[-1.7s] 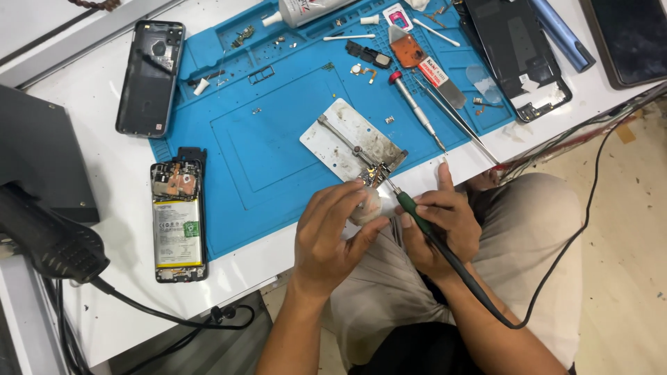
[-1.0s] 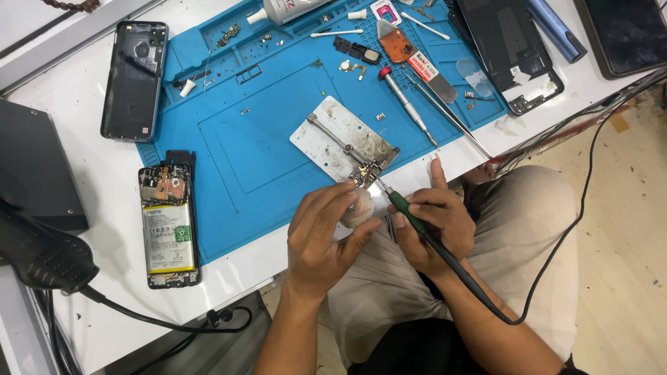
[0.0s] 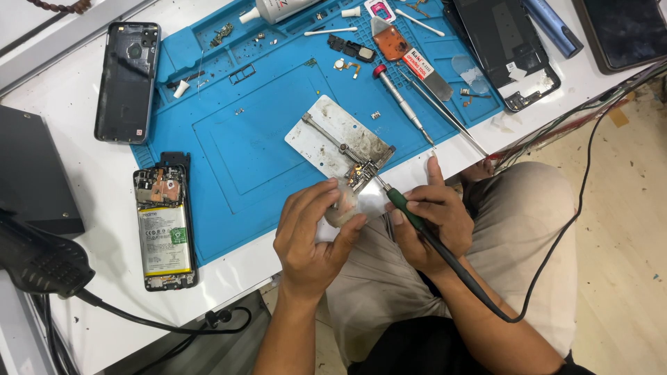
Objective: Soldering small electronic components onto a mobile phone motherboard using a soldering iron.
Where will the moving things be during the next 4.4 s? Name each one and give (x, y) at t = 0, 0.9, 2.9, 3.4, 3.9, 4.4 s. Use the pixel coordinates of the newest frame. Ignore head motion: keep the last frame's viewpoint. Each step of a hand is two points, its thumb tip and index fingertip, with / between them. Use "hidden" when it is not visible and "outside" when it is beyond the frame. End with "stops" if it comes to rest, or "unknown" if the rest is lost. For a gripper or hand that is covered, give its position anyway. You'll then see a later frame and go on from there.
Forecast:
left hand: (365, 214)/(337, 192) (368, 212)/(341, 191) (376, 212)/(351, 186) stops
right hand: (399, 208)/(410, 212) (396, 204)/(408, 205) (396, 199)/(407, 199) (396, 202)/(408, 198) (398, 206)/(411, 209) (398, 206)/(409, 207)

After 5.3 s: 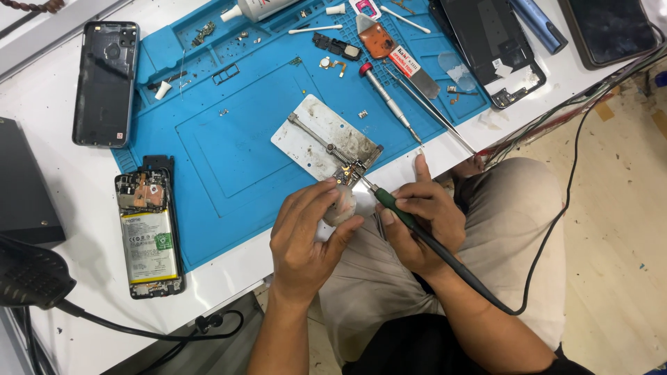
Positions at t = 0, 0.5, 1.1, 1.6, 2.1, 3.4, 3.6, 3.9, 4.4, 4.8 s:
round translucent desoldering wick spool: (339, 206) (339, 206) (341, 204) (342, 203) (341, 206) (338, 207) (338, 208) (338, 206) (340, 208) (348, 216)
left hand: (362, 216)/(335, 193) (363, 217)/(336, 193) (363, 216)/(337, 192) (366, 216)/(340, 190) (364, 217)/(338, 194) (363, 217)/(336, 193) (362, 217)/(335, 193) (362, 217)/(335, 193) (365, 219)/(337, 194) (372, 232)/(346, 203)
right hand: (387, 208)/(397, 209) (385, 207)/(396, 205) (385, 204)/(395, 201) (387, 201)/(397, 201) (384, 204)/(395, 203) (383, 203)/(394, 199) (384, 204)/(393, 198) (383, 203)/(393, 198) (385, 203)/(396, 200) (393, 209)/(409, 202)

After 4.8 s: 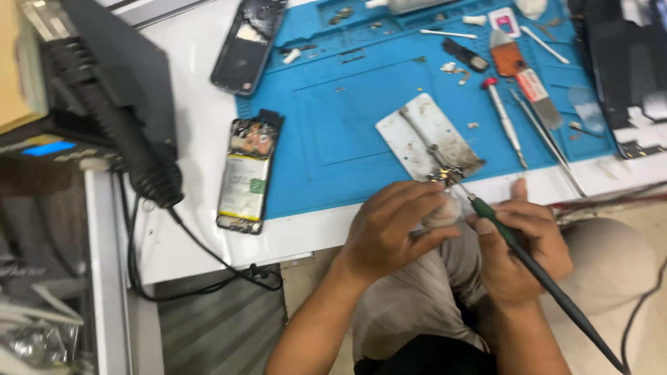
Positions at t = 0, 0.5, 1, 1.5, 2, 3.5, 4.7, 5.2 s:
green and black soldering iron: (517, 250) (527, 235) (529, 228) (530, 231) (523, 251) (520, 256) (526, 258) (534, 263)
left hand: (460, 234)/(444, 198) (462, 236)/(446, 206) (462, 235)/(450, 207) (461, 238)/(450, 209) (457, 245)/(442, 215) (462, 225)/(446, 198) (463, 229)/(448, 204) (469, 234)/(455, 207)
right hand: (483, 220)/(499, 220) (497, 210)/(508, 212) (498, 206)/(508, 210) (502, 208)/(511, 209) (492, 220)/(503, 222) (483, 214)/(497, 213) (484, 217)/(498, 216) (491, 218)/(501, 219)

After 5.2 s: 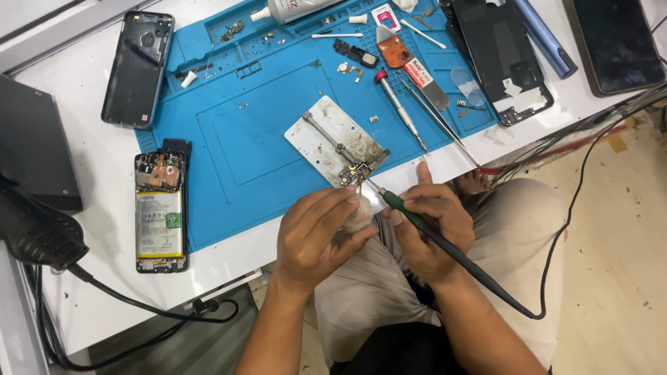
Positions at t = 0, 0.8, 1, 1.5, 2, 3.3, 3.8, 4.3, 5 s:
round translucent desoldering wick spool: (355, 214) (358, 210) (357, 210) (356, 211) (356, 209) (334, 199) stops
left hand: (377, 226)/(358, 204) (380, 223)/(357, 200) (378, 222)/(356, 201) (377, 222)/(355, 200) (378, 220)/(355, 197) (358, 205)/(330, 188) stops

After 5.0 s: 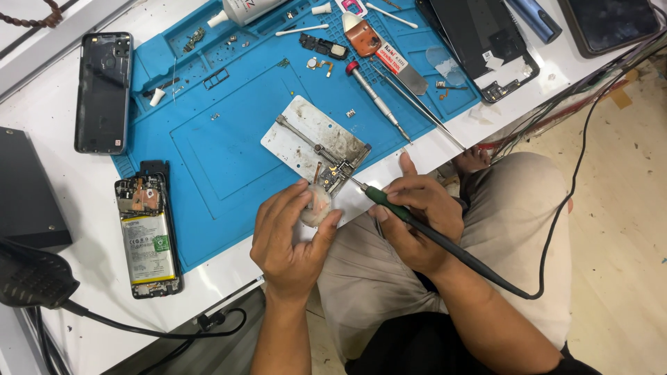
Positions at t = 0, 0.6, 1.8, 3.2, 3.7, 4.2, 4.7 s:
round translucent desoldering wick spool: (315, 206) (315, 206) (328, 210) (332, 210) (328, 210) stops
left hand: (340, 209)/(309, 195) (339, 210)/(308, 193) (351, 217)/(322, 197) (356, 219)/(329, 198) (353, 217)/(324, 197) stops

